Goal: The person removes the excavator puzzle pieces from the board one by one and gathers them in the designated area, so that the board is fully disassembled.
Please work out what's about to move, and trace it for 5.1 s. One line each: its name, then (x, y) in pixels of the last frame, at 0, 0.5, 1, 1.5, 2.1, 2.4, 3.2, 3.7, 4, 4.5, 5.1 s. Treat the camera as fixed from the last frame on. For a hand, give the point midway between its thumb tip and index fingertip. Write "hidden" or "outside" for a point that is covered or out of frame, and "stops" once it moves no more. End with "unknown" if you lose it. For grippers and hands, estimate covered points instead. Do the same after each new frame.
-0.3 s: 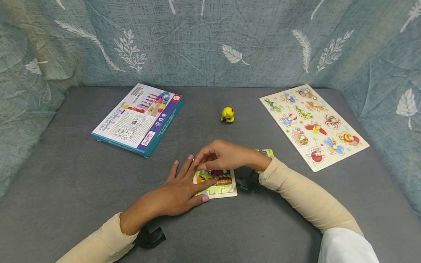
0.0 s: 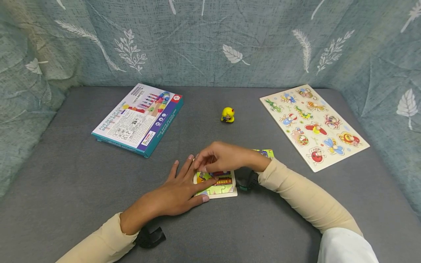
green and orange jigsaw piece: (203, 177) (204, 177) (205, 174) (209, 170) (223, 167) (230, 164) (243, 167) stops
right hand: (191, 169) (194, 171) (195, 166) (199, 162) (212, 159) (220, 157) (230, 160) (231, 161) (232, 160) (229, 157) (223, 157)

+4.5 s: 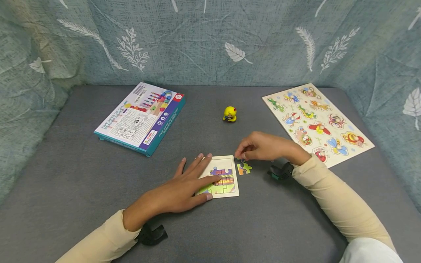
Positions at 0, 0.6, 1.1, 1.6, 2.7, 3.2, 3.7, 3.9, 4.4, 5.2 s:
right hand: (231, 156) (225, 157) (220, 157) (213, 159) (208, 161) stops

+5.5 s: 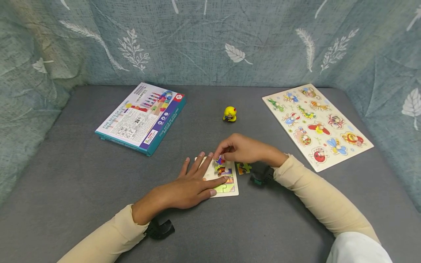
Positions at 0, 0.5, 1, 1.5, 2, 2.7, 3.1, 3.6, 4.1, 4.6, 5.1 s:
purple and red jigsaw piece: (220, 167) (227, 164) (238, 162) (244, 163) (251, 166) (259, 167) stops
right hand: (210, 157) (216, 154) (225, 154) (232, 154) (239, 157) (246, 158) (247, 155) (243, 153) (232, 154) (227, 155) (222, 156)

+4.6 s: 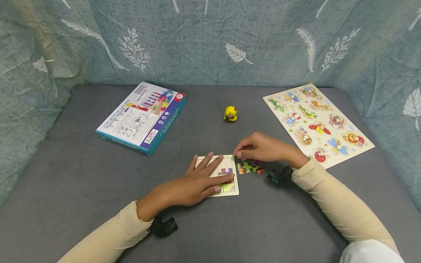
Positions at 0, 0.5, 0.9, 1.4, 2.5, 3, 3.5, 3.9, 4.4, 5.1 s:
purple jigsaw piece with yellow-black stripe: (226, 172) (226, 172) (226, 172) (226, 172) (226, 172) (226, 172) (227, 173) (227, 172) (228, 169) (245, 162)
right hand: (227, 154) (222, 156) (219, 156) (217, 159) (214, 160) (215, 164) (216, 165) (216, 169) (217, 164) (232, 158)

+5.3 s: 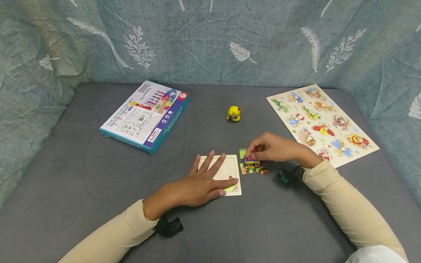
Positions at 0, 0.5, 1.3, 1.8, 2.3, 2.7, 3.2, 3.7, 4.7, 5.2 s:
purple jigsaw piece with yellow-black stripe: (252, 161) (262, 162) (274, 163) (275, 165) stops
right hand: (240, 157) (249, 156) (261, 158) (262, 159) (262, 159) (262, 160) (262, 159) (262, 157) (242, 150) (231, 151)

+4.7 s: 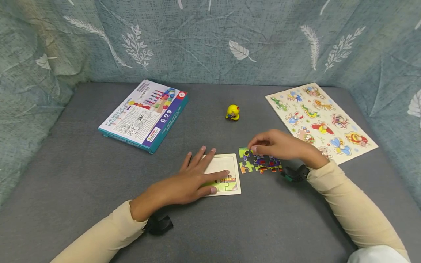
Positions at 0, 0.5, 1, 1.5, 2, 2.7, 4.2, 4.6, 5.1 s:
left hand: (214, 179) (208, 189) (201, 171) (200, 172) unknown
right hand: (241, 149) (231, 150) (224, 152) (213, 159) (206, 166) (200, 172) (200, 174) stops

